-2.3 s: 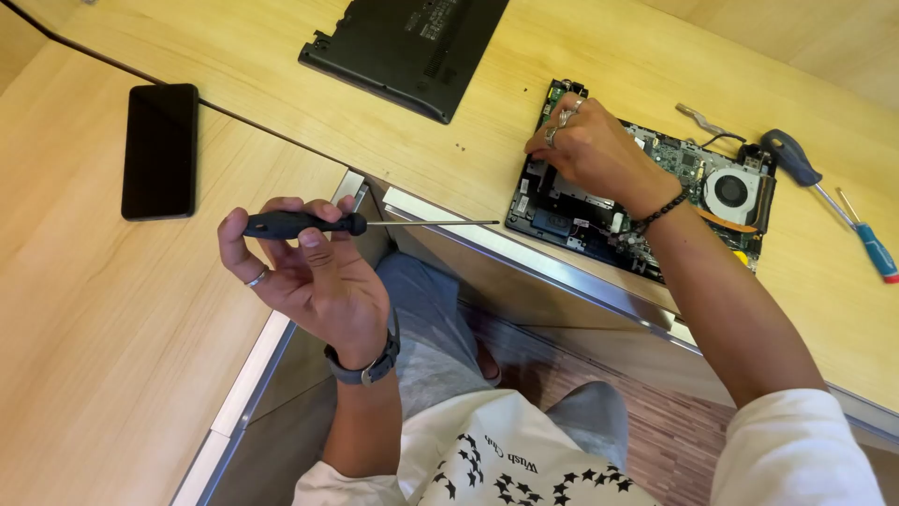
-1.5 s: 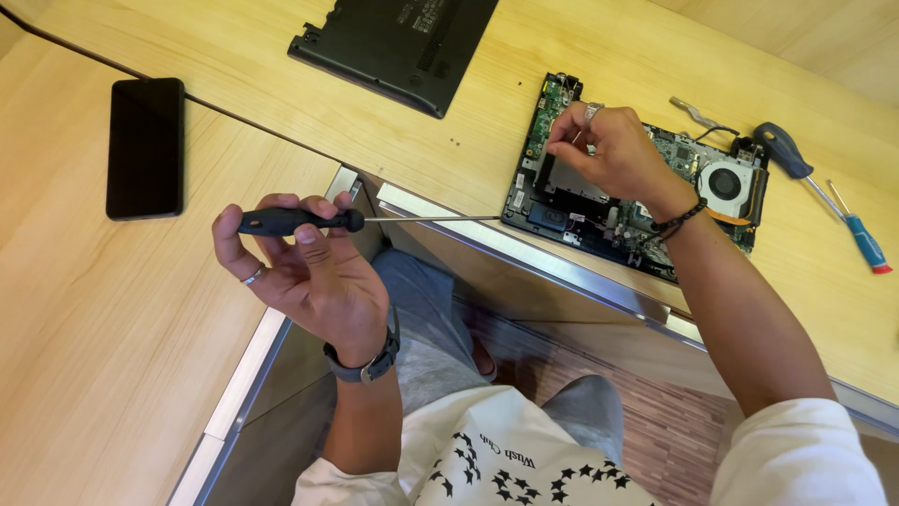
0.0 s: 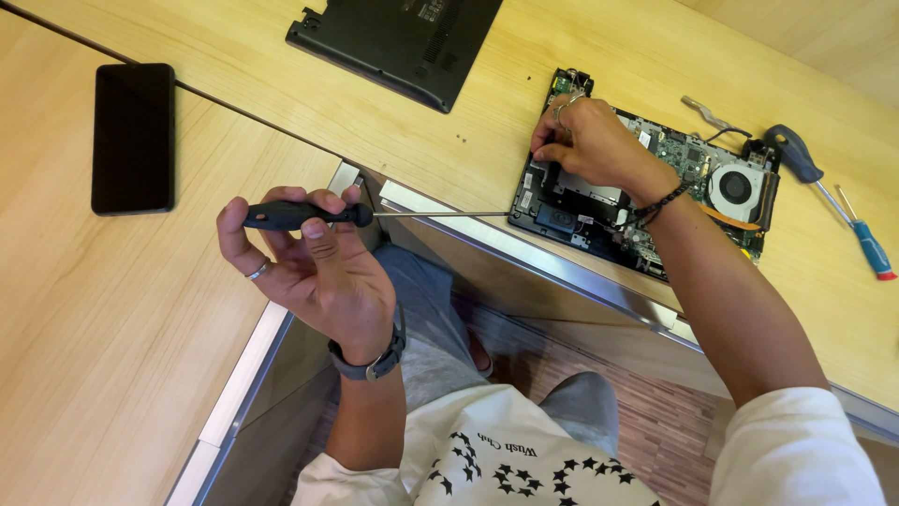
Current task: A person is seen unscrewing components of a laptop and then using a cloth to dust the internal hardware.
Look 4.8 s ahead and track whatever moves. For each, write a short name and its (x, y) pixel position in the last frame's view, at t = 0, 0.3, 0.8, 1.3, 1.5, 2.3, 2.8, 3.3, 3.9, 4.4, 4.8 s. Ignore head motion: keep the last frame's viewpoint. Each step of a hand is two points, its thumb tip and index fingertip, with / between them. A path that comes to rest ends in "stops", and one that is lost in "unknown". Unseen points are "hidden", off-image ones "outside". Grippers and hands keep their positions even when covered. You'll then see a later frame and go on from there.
long black-handled screwdriver: (368, 215) (364, 216) (345, 208) (341, 208) (341, 209) (369, 188) (367, 185) (374, 165) (442, 147) (398, 156) (388, 167)
tiny dark screw: hidden hidden (476, 174) (476, 176) (476, 176) (477, 180) (471, 179) (499, 169) (533, 156) (481, 172) (488, 169)
left hand: (317, 222)/(240, 210) (311, 226)/(233, 213) (293, 218)/(216, 210) (283, 214)/(203, 215) (284, 215)/(200, 217) (320, 191)/(254, 187) (311, 190)/(249, 183) (307, 172)/(232, 174) (400, 143)/(339, 127) (345, 159)/(281, 146) (337, 165)/(274, 151)
right hand: (535, 155)/(538, 154) (541, 147)/(539, 153) (518, 168)/(513, 162) (482, 170)/(481, 156) (477, 161)/(482, 168) (482, 169)/(482, 176) (473, 177)/(471, 174) (562, 138)/(562, 133) (547, 159)/(544, 155) (542, 156)/(538, 150) (498, 168)/(492, 161)

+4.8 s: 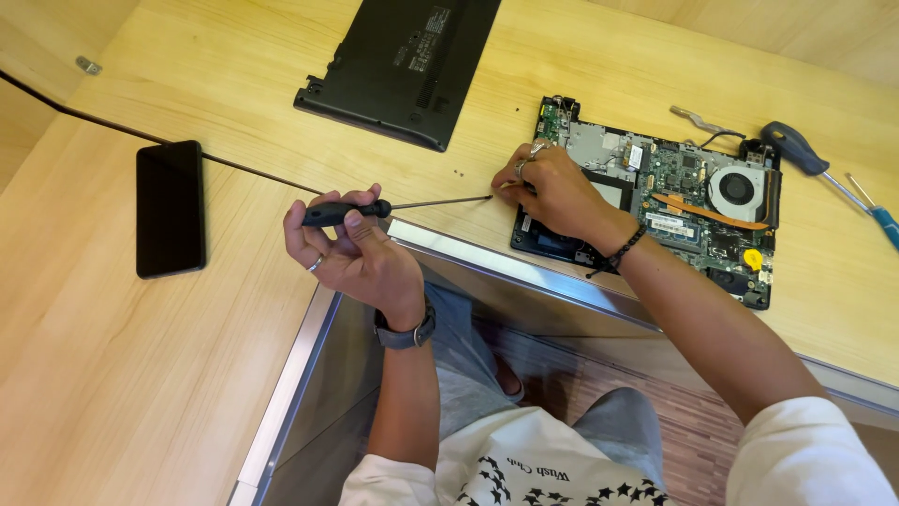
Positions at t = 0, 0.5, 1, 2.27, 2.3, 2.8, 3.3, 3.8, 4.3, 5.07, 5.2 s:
long black-handled screwdriver: (391, 208) (381, 210) (444, 185) (443, 183) (445, 183) (444, 183) (438, 179) (450, 173) (459, 167) (479, 130) (475, 126)
tiny dark screw: (489, 197) (498, 192) (537, 180) hidden hidden hidden hidden hidden hidden hidden hidden
left hand: (344, 212)/(288, 206) (332, 218)/(273, 215) (403, 183)/(351, 174) (403, 184)/(355, 175) (405, 183)/(357, 175) (405, 186)/(355, 178) (397, 183)/(346, 177) (413, 174)/(366, 165) (426, 166)/(383, 155) (448, 125)/(408, 97) (440, 120)/(397, 91)
right hand: (497, 195)/(491, 189) (501, 195)/(494, 190) (548, 181)/(544, 177) (532, 172)/(538, 170) (532, 172)/(537, 171) (531, 174)/(547, 168) (526, 170)/(540, 164) (529, 168)/(537, 164) (533, 162)/(535, 161) (542, 158)/(533, 145) (546, 161)/(537, 151)

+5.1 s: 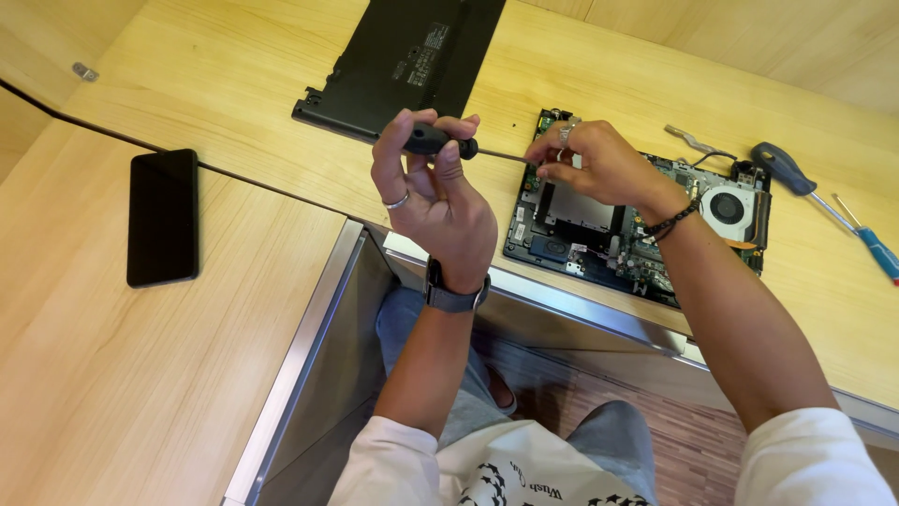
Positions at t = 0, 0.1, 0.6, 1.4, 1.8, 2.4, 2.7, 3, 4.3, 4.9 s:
long black-handled screwdriver: (473, 149) (469, 145) (413, 164) (411, 185) (412, 186) (411, 186) (409, 189) (421, 164) (618, 78) (583, 91)
left hand: (442, 143)/(404, 116) (435, 138)/(392, 109) (377, 157)/(329, 136) (375, 180)/(332, 163) (374, 181)/(331, 165) (375, 181)/(329, 165) (372, 183)/(324, 169) (388, 154)/(334, 127) (534, 196)/(525, 179) (533, 195)/(524, 178)
right hand: (535, 174)/(527, 161) (539, 177)/(531, 167) (526, 194)/(524, 185) (534, 188)/(532, 183) (529, 186)/(532, 183) (531, 190)/(529, 187) (530, 190)/(530, 186) (545, 169)/(543, 149) (573, 121)/(564, 128) (544, 136)/(554, 166)

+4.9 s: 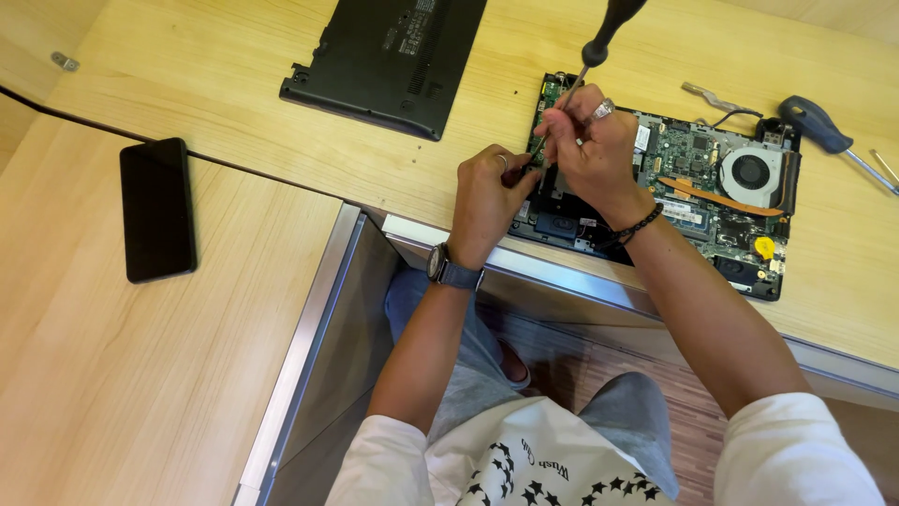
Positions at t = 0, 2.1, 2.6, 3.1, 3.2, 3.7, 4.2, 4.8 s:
long black-handled screwdriver: (591, 58) (560, 64) (578, 79) (561, 76) (567, 78) (565, 63) outside (854, 240)
left hand: (539, 174)/(529, 156) (566, 88)/(582, 91) (571, 111)/(601, 105) (557, 122)/(577, 99) (554, 122)/(570, 121) (540, 119)/(567, 110) (507, 97)/(504, 84) (509, 86)/(513, 89)
right hand: (548, 111)/(560, 143) (566, 15)/(612, 18) unknown

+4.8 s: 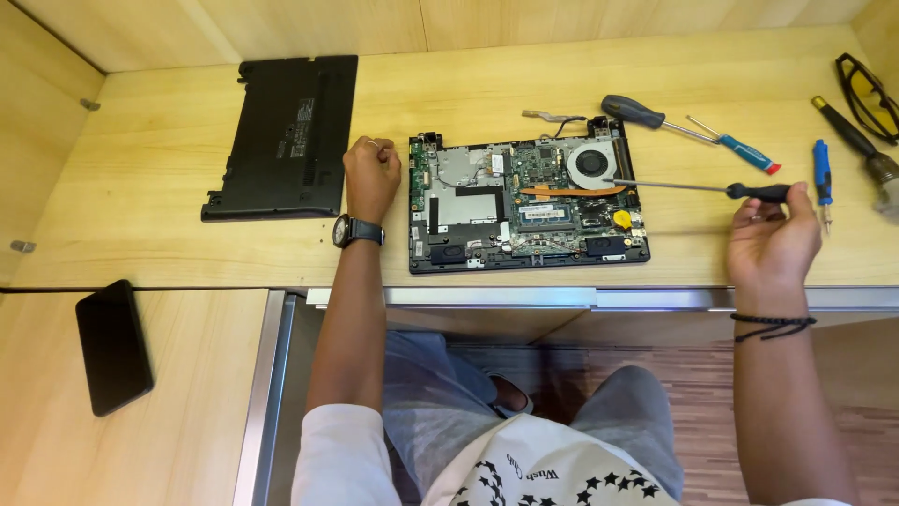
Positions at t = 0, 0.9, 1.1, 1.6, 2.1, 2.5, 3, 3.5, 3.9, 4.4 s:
long black-handled screwdriver: (709, 188) (678, 298) (686, 302) (671, 305) (635, 323) (634, 328) (631, 332) (642, 336) (641, 335) (654, 339)
tiny dark screw: hidden hidden (545, 283) (528, 291) (489, 282) (485, 285) (484, 289) (488, 289) (488, 289) (494, 294)
left hand: (391, 153)/(395, 154) (525, 284)/(530, 282) (530, 296)/(534, 292) (517, 296)/(522, 292) (478, 290)/(485, 290) (476, 290)/(485, 290) (477, 294)/(484, 293) (482, 293)/(489, 290) (483, 294)/(492, 290) (486, 296)/(498, 294)
right hand: (800, 184)/(788, 187) (769, 293)/(757, 284) (773, 309)/(766, 303) (764, 314)/(764, 303) (693, 350)/(718, 335) (694, 357)/(720, 339) (694, 362)/(721, 345) (708, 367)/(734, 348) (709, 367)/(736, 349) (721, 370)/(751, 351)

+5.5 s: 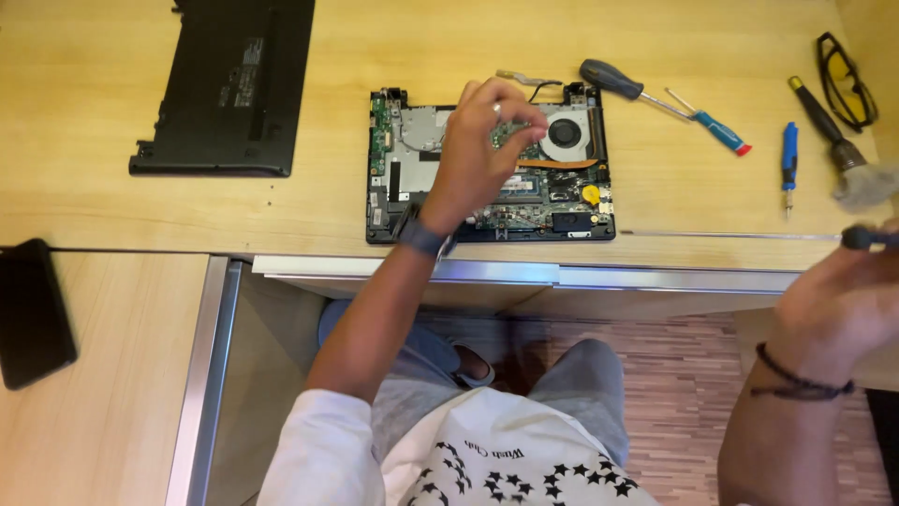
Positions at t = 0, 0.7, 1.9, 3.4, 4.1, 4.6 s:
long black-handled screwdriver: (836, 238) (628, 75) (662, 26) (646, 15) stops
left hand: (541, 129)/(544, 130) (581, 110)/(585, 106) (574, 115)/(580, 107) stops
right hand: outside (618, 88)/(621, 84) outside outside outside outside

